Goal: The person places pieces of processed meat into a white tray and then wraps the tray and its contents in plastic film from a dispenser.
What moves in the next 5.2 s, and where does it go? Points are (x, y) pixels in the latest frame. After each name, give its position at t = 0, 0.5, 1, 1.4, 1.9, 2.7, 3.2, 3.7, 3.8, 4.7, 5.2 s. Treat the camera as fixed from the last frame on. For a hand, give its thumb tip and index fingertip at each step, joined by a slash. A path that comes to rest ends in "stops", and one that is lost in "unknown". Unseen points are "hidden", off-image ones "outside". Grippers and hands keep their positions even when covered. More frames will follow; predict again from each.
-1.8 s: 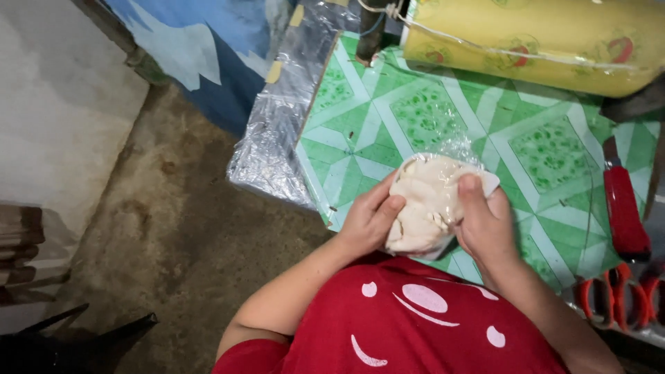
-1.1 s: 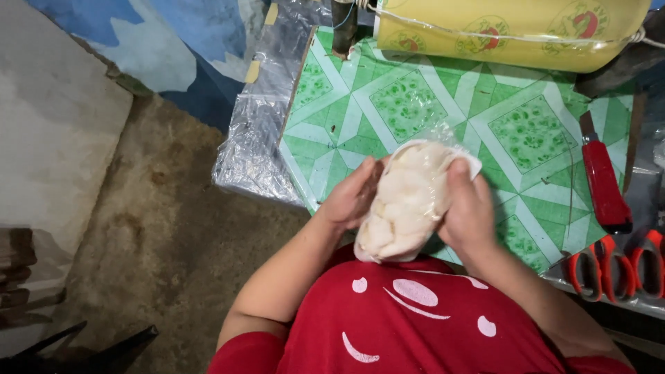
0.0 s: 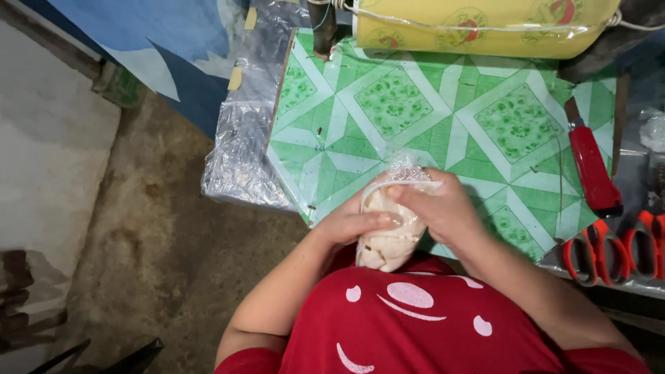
white tray of pale meat pieces in plastic film: (393, 220) (386, 227) (376, 227) (363, 223) (368, 223) (360, 203) (361, 226) (356, 223) (361, 223) (357, 221) (355, 219)
left hand: (401, 227)/(405, 179) (407, 220)/(426, 183) (392, 220)/(413, 170) (390, 244)/(410, 176) (402, 253)/(412, 183) (383, 226)/(411, 163) (380, 238)/(425, 205) (377, 222)/(414, 197) (380, 226)/(420, 200) (381, 221)/(409, 206) (384, 216)/(413, 191)
right hand: (387, 192)/(396, 189) (431, 170)/(432, 137) (466, 166)/(462, 151) (571, 148)/(571, 153) (449, 204)/(443, 195) (502, 184)/(508, 189) (472, 205)/(438, 185) (505, 169)/(494, 173) (482, 190)/(462, 172) (507, 183)/(503, 173) (483, 192)/(483, 186)

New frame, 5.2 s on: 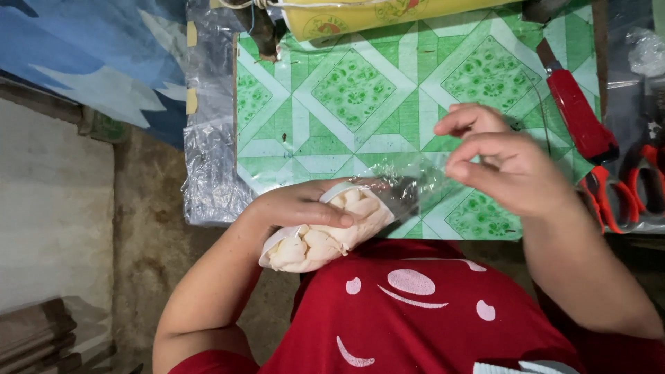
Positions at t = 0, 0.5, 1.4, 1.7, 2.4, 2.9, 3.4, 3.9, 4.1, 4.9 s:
white tray of pale meat pieces in plastic film: (326, 229) (321, 243) (332, 249) (325, 246) (327, 236) (322, 238) (325, 235) stops
left hand: (352, 222)/(383, 185) (343, 241)/(374, 215) (354, 242)/(385, 221) (351, 246)/(376, 220) (333, 214)/(357, 204) (316, 257)/(346, 220) (342, 216)/(365, 215) (352, 229)/(382, 214) (358, 231)/(383, 212) (360, 228)/(391, 207)
right hand: (451, 175)/(449, 170) (490, 196)/(492, 192) (427, 188)/(400, 166) (451, 132)/(449, 132) (438, 175)/(423, 158) (487, 204)/(494, 202) (446, 214)/(416, 188) (452, 193)/(432, 179) (435, 193)/(435, 186) (467, 197)/(459, 195)

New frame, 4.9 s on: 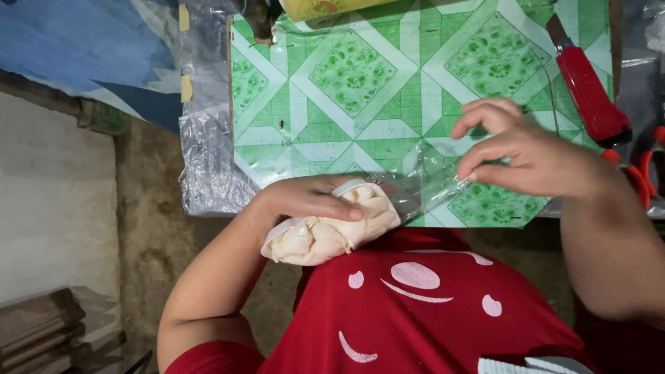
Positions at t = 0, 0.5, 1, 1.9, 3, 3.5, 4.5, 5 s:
white tray of pale meat pieces in plastic film: (330, 224) (334, 224) (332, 228) (332, 230) (342, 207) (348, 211) (413, 214) (421, 223)
left hand: (361, 217)/(393, 195) (373, 226)/(396, 184) (364, 231)/(391, 184) (360, 228)/(387, 194) (341, 170)/(364, 170) (363, 193)/(394, 166) (381, 239)/(419, 198) (382, 255)/(431, 215)
right hand: (472, 184)/(464, 182) (438, 155)/(438, 159) (438, 173)/(424, 153) (451, 123)/(449, 105) (448, 153)/(419, 119) (422, 125)/(419, 136) (467, 65)/(504, 79) (484, 20)/(484, 55)

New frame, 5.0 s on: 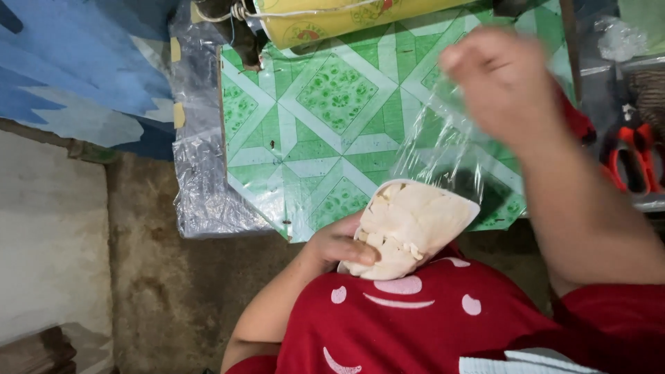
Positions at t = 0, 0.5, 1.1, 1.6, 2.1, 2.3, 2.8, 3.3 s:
white tray of pale meat pieces in plastic film: (409, 228) (421, 218) (419, 208) (417, 189) (414, 208) (412, 213) (409, 206) (403, 192)
left hand: (374, 261)/(419, 220) (398, 231)/(401, 202) (394, 200)/(398, 203) (342, 170)/(371, 169) (363, 234)/(377, 189) (344, 219)/(373, 190) (344, 170)/(380, 170) (341, 160)/(359, 164)
right hand: (448, 41)/(451, 71) (417, 166)/(408, 177) (467, 177)/(443, 155) (469, 175)/(448, 150) (453, 223)/(433, 170) (451, 242)/(434, 201) (461, 202)/(416, 166) (452, 163)/(442, 149)

